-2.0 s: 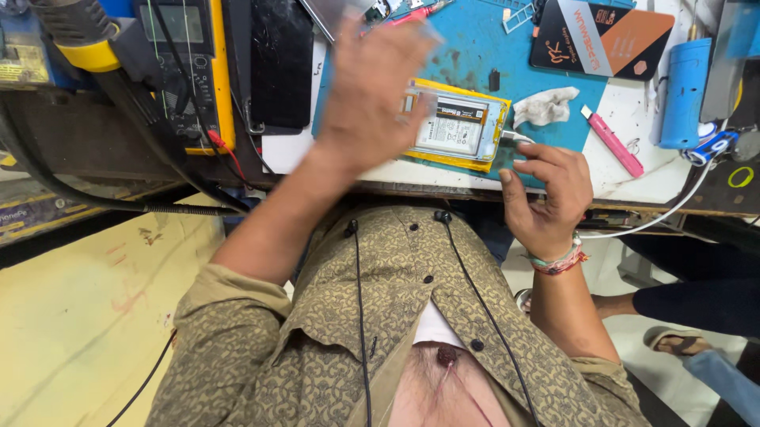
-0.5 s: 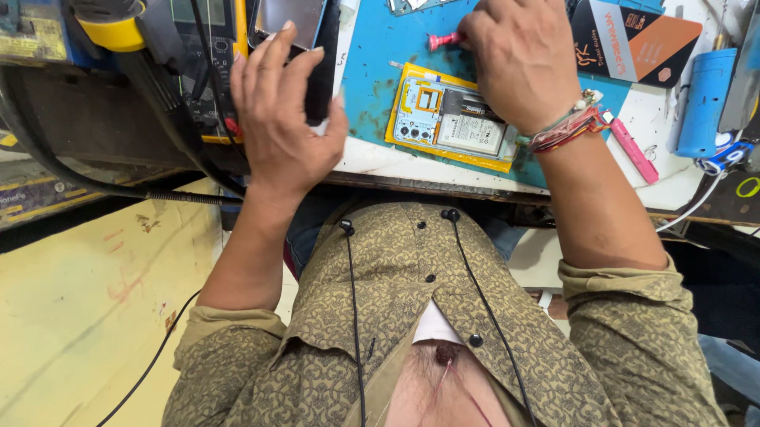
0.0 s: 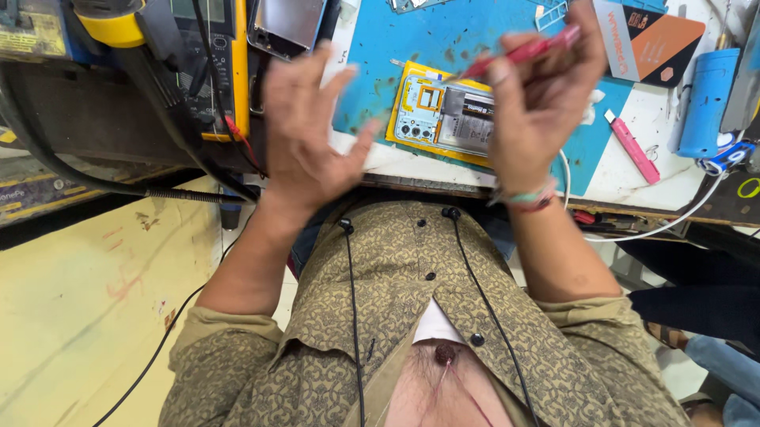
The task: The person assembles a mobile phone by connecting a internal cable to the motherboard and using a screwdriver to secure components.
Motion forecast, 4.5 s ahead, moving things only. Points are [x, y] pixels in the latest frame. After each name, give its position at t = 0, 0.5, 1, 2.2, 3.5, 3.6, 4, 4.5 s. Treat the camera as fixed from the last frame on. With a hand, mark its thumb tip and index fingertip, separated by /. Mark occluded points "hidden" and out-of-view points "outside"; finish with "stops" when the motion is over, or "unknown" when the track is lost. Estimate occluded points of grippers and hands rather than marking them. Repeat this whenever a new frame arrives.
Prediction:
red precision screwdriver: [522, 53] [476, 94] [524, 24] [547, 65] [526, 73] [519, 78] [526, 48] [520, 70]
left hand: [372, 118]/[350, 70] [416, 126]/[411, 118] [431, 46]/[440, 10] [446, 61]/[444, 39] [450, 95]/[445, 81] [446, 97]/[440, 89] [366, 94]/[344, 113] [426, 113]/[412, 88]
right hand: [500, 61]/[578, 12] [479, 96]/[525, 58] [516, 26]/outside [554, 66]/[611, 31] [537, 74]/[580, 41] [534, 75]/[570, 45] [521, 48]/[568, 15] [522, 71]/[572, 35]

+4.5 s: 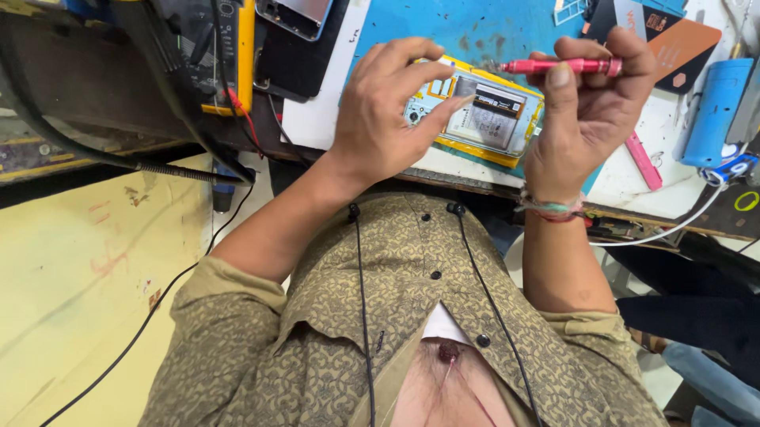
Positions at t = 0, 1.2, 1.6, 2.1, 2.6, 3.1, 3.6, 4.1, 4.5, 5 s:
red precision screwdriver: [558, 66] [528, 95] [509, 87] [501, 67] [471, 68] [484, 65] [475, 66] [474, 69] [563, 14] [538, 30]
left hand: [453, 104]/[441, 76] [454, 97]/[448, 92] [455, 107]/[445, 82] [455, 133]/[443, 89] [454, 143]/[434, 99] [453, 155]/[444, 95] [451, 163]/[436, 104] [455, 164]/[447, 91] [453, 152]/[454, 76] [463, 124]/[443, 40]
right hand: [557, 69]/[613, 36] [522, 103]/[577, 71] [507, 92]/[550, 51] [501, 67]/[529, 24] [477, 62]/[504, 49] [493, 71]/[510, 58] [481, 67]/[509, 58] [479, 74]/[514, 60] [529, 25]/[539, 19] [483, 1]/outside

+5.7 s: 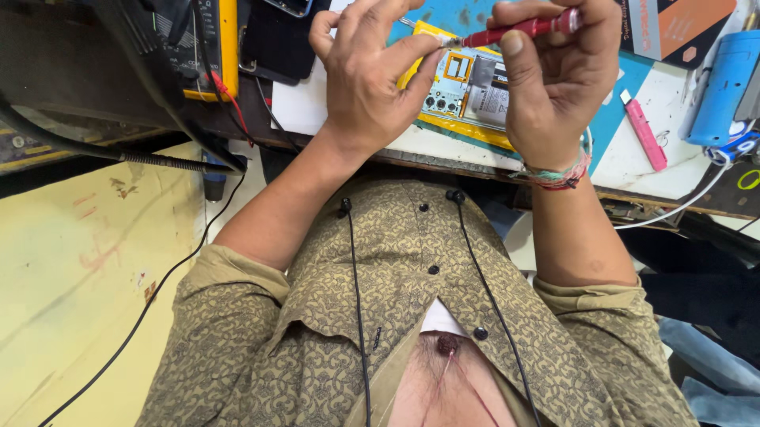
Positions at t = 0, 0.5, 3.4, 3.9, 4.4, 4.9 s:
red precision screwdriver: [513, 32] [486, 23] hidden [528, 5] [506, 60] [504, 73]
left hand: [438, 54]/[434, 44] [454, 116]/outside [459, 125]/[428, 3] [434, 67]/[418, 26] [425, 74]/[427, 64] [450, 120]/[447, 41]
right hand: [505, 33]/outside [484, 24]/[501, 3] outside [536, 12]/outside [509, 66]/[542, 38] [505, 74]/[525, 37]

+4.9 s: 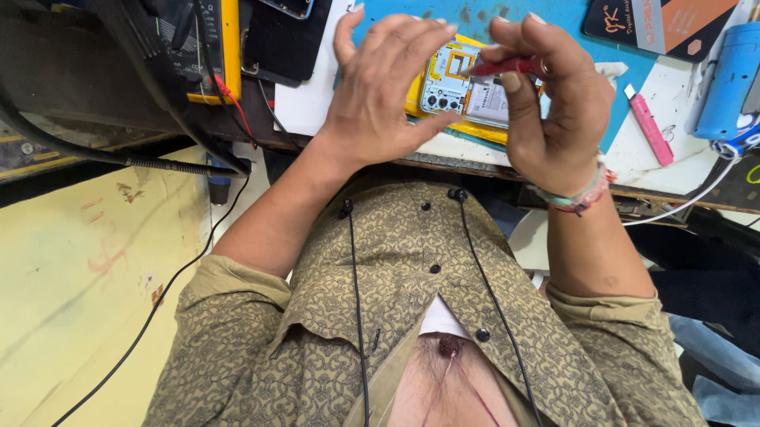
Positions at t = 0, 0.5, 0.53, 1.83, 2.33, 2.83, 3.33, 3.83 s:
red precision screwdriver: [505, 68] [508, 80] [508, 80] hidden [544, 2] [533, 22] [522, 42] [508, 61]
left hand: [451, 116]/[447, 36] [452, 124]/[448, 22] [452, 125]/[448, 23] [458, 123]/[448, 17] [462, 126]/[451, 15] [454, 88]/[440, 23] [439, 78]/[439, 65] [433, 81]/[435, 72]
right hand: [505, 69]/[525, 30] [510, 76]/[524, 39] [510, 76]/[524, 40] [489, 81]/[533, 81] [514, 19]/[530, 20] outside [532, 28]/outside [503, 65]/[550, 18]

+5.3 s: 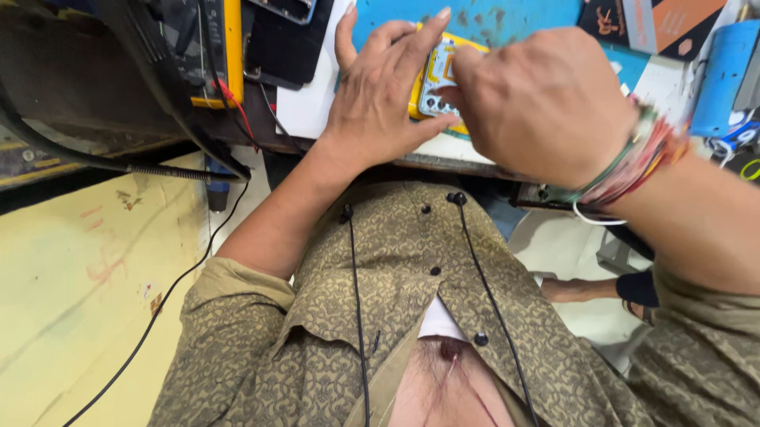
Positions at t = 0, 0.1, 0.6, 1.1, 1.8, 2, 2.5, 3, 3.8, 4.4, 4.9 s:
red precision screwdriver: [444, 91] [448, 93] hidden hidden [518, 50] [513, 57] [502, 90] [488, 107] [468, 115] [489, 73] [508, 35]
opened phone with exposed battery: [444, 78] [441, 78] [439, 78] [487, 88] [487, 93] [487, 93] [482, 95] [490, 87] [483, 89] [483, 78] [488, 93]
left hand: [451, 121]/[439, 9] [451, 118]/[439, 9] [450, 118]/[448, 12] [465, 120]/[448, 12] [440, 80]/[439, 70] [434, 81]/[434, 71] [456, 127]/[458, 45] [451, 130]/[454, 30] [453, 129]/[453, 30] [456, 129]/[454, 27] [462, 126]/[440, 15]
right hand: [452, 93]/[485, 92] [450, 95]/[482, 92] [448, 88]/[479, 86] outside [535, 38]/[572, 8] [520, 52]/[562, 19] [505, 96]/[526, 64] [487, 107]/[495, 83] [474, 123]/[506, 118] [466, 120]/[498, 122] [500, 53]/[519, 53]

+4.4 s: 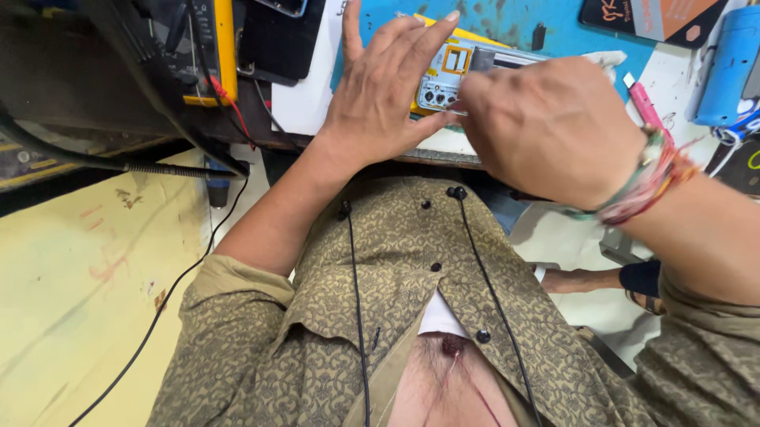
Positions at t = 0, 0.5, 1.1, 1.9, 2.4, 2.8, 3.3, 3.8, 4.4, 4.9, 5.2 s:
red precision screwdriver: [483, 66] [502, 26] [496, 30] [489, 34] [474, 51] [496, 101] [479, 106] [477, 110] hidden hidden hidden
opened phone with exposed battery: [477, 71] [482, 87] [472, 82] [472, 82] [472, 82] [481, 80] [478, 75] [482, 77] [478, 74] [485, 76] [484, 80]
left hand: [452, 124]/[446, 20] [457, 121]/[431, 7] [408, 50]/[388, 15] [415, 61]/[415, 48] [425, 75]/[421, 56] [447, 127]/[447, 25] stops
right hand: [460, 115]/[492, 116] [493, 45]/[513, 45] outside [494, 32]/[525, 13] [476, 56]/[502, 9] [507, 99]/[518, 69] [483, 108]/[487, 88] [478, 125]/[507, 115] [471, 116]/[511, 122] [468, 117]/[510, 121] [478, 121]/[505, 125]

